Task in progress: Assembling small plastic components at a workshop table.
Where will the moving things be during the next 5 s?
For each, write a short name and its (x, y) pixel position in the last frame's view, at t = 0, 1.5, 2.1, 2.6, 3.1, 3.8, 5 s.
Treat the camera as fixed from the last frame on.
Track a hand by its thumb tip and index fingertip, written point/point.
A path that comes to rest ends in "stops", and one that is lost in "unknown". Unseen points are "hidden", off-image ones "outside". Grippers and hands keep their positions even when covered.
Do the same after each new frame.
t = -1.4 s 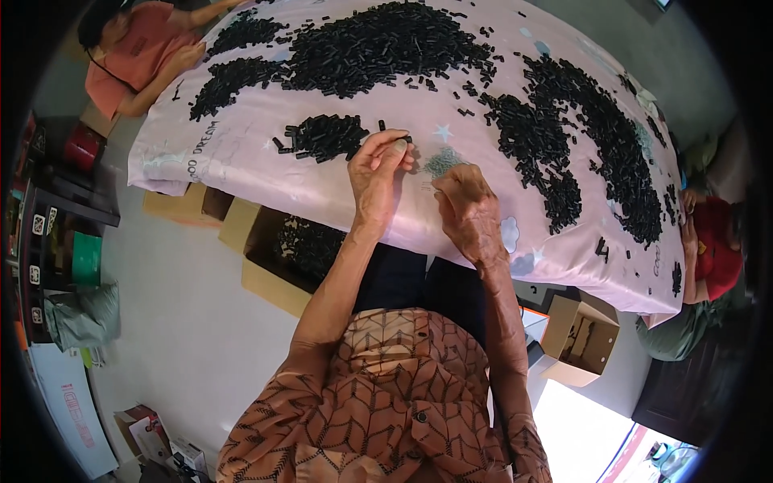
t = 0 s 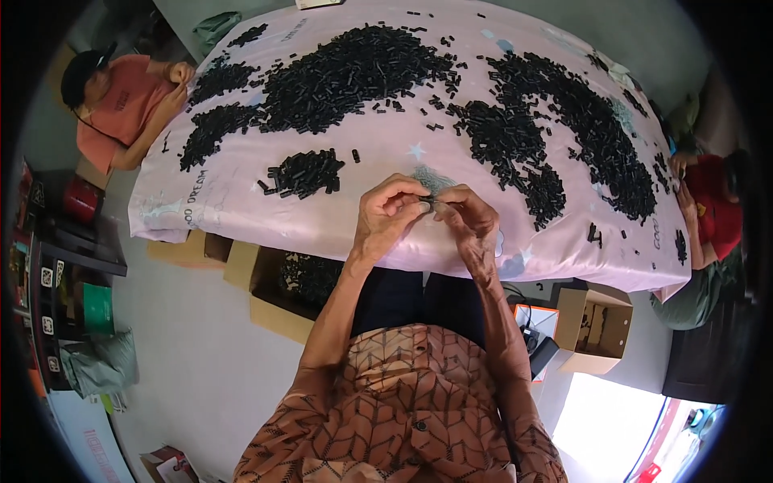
small black plastic cap: hidden hidden hidden hidden hidden (502, 181) (445, 205)
right hand: (440, 210)/(440, 202) (437, 216)/(439, 209) (441, 214)/(444, 205) (444, 214)/(444, 205) (433, 218)/(431, 197) (508, 188)/(505, 181) (449, 210)/(449, 202)

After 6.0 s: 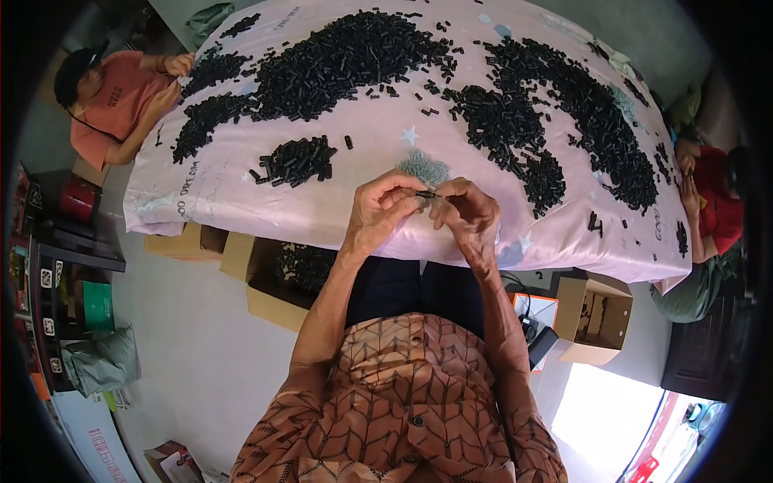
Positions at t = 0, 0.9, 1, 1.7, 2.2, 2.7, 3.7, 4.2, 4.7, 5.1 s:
small black plastic piece: (424, 194) (426, 198) (426, 199) (421, 205) (416, 209) (416, 211) (419, 208) (425, 209) hidden hidden
left hand: (419, 203)/(423, 189) (420, 203)/(425, 192) (419, 203)/(426, 194) (417, 205)/(425, 192) (409, 205)/(417, 179) (409, 207)/(415, 181) (408, 196)/(415, 183) (405, 190)/(418, 183) (356, 172)/(354, 159) (331, 158)/(333, 150)
right hand: (437, 204)/(438, 195) (437, 207)/(439, 202) (437, 208)/(438, 204) (418, 225)/(430, 212) (409, 226)/(415, 190) (407, 226)/(416, 195) (412, 219)/(420, 195) (416, 218)/(421, 197) (478, 187)/(481, 180) (485, 185)/(484, 181)

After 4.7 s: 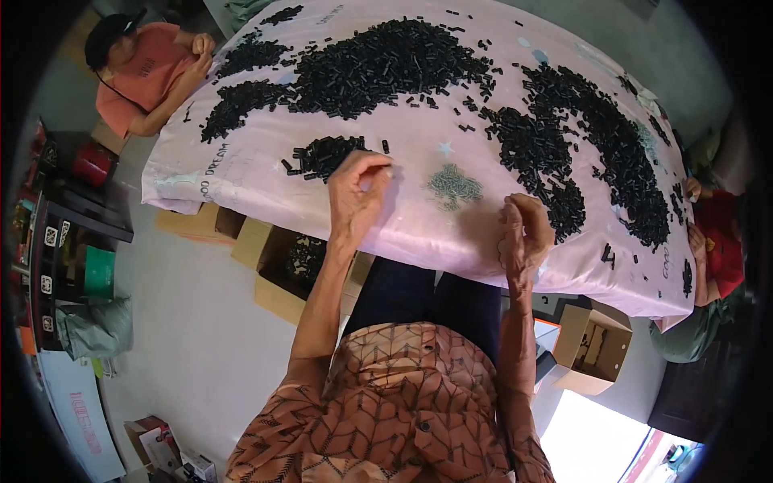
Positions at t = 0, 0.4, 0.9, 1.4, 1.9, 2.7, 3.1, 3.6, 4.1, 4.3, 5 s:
small black plastic piece: hidden hidden hidden hidden hidden hidden hidden hidden (503, 186) (498, 187) (449, 189)
left hand: (391, 176)/(391, 163) (366, 160)/(370, 152) (429, 176)/(430, 170) (423, 176)/(425, 168) (421, 181)/(425, 172) (422, 180)/(428, 173) (421, 180)/(427, 174) (421, 180)/(427, 174) (423, 180)/(428, 174) (429, 184)/(434, 177) (441, 199)/(448, 185)
right hand: (506, 207)/(509, 200) (513, 205)/(511, 202) (513, 213)/(512, 207) (535, 194)/(532, 183) (540, 194)/(534, 183) (537, 185)/(534, 177) (527, 192)/(516, 179) (539, 199)/(529, 185) (510, 189)/(511, 185) (505, 196)/(506, 187) (457, 201)/(459, 186)

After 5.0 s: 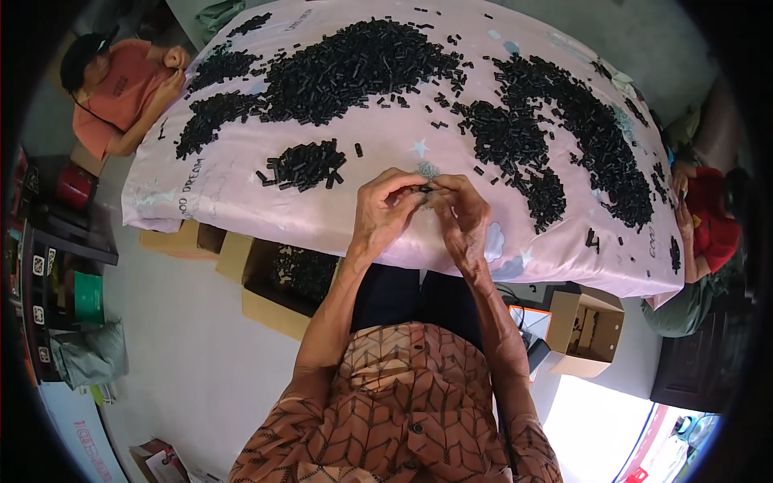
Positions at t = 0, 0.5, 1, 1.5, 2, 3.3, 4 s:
small black plastic piece: (425, 188) (425, 186) (403, 184) (407, 174) (430, 180) (407, 172) (413, 175)
left hand: (419, 198)/(424, 184) (418, 194)/(423, 184) (401, 180)/(405, 168) (398, 176)/(404, 166) (421, 183)/(426, 173) (403, 178)/(407, 166) (406, 180)/(411, 168)
right hand: (435, 199)/(436, 184) (437, 199)/(439, 185) (427, 217)/(428, 212) (430, 218)/(431, 214) (446, 189)/(449, 182) (507, 182)/(504, 175) (515, 175)/(514, 169)

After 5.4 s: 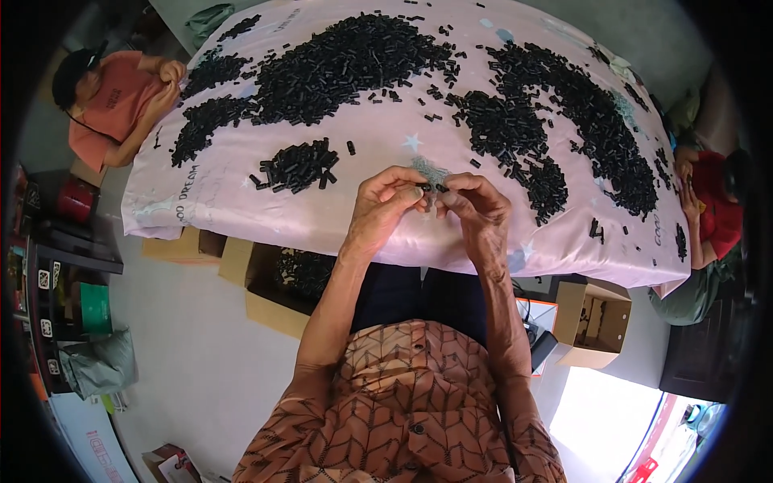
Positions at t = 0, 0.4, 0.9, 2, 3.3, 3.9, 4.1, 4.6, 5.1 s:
small black plastic piece: (425, 186) (428, 192) (431, 196) (433, 204) (431, 208) (429, 217) (428, 217) (433, 217) (435, 217)
left hand: (416, 191)/(423, 178) (420, 197)/(427, 183) (424, 206)/(430, 188) (431, 210)/(434, 200) (423, 209)/(431, 193) (422, 218)/(425, 189) (421, 219)/(423, 188) (424, 215)/(430, 190) (424, 203)/(433, 190)
right hand: (446, 198)/(447, 187) (444, 201)/(443, 191) (444, 207)/(446, 198) (446, 215)/(444, 208) (430, 225)/(440, 215) (418, 233)/(431, 199) (417, 233)/(430, 200) (419, 229)/(432, 203) (423, 225)/(435, 205)

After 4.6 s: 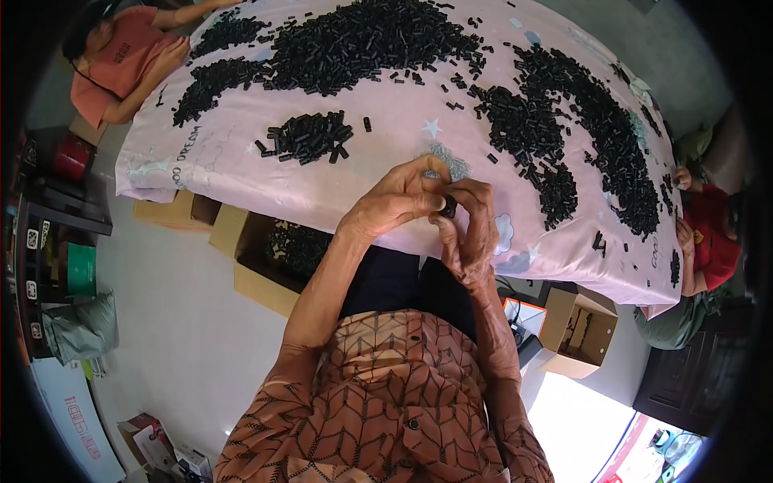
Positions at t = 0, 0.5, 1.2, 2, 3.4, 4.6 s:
small black plastic piece: hidden hidden hidden hidden (411, 148) (429, 162)
left hand: (439, 203)/(447, 178) (442, 190)/(450, 179) (355, 147)/(358, 130) (308, 128)/(308, 123) (403, 149)/(410, 139) (414, 165)/(421, 153)
right hand: (431, 216)/(449, 191) (436, 213)/(452, 194) (517, 184)/(523, 173) (513, 182)/(508, 179) (507, 186)/(503, 187) (474, 183)/(471, 173)

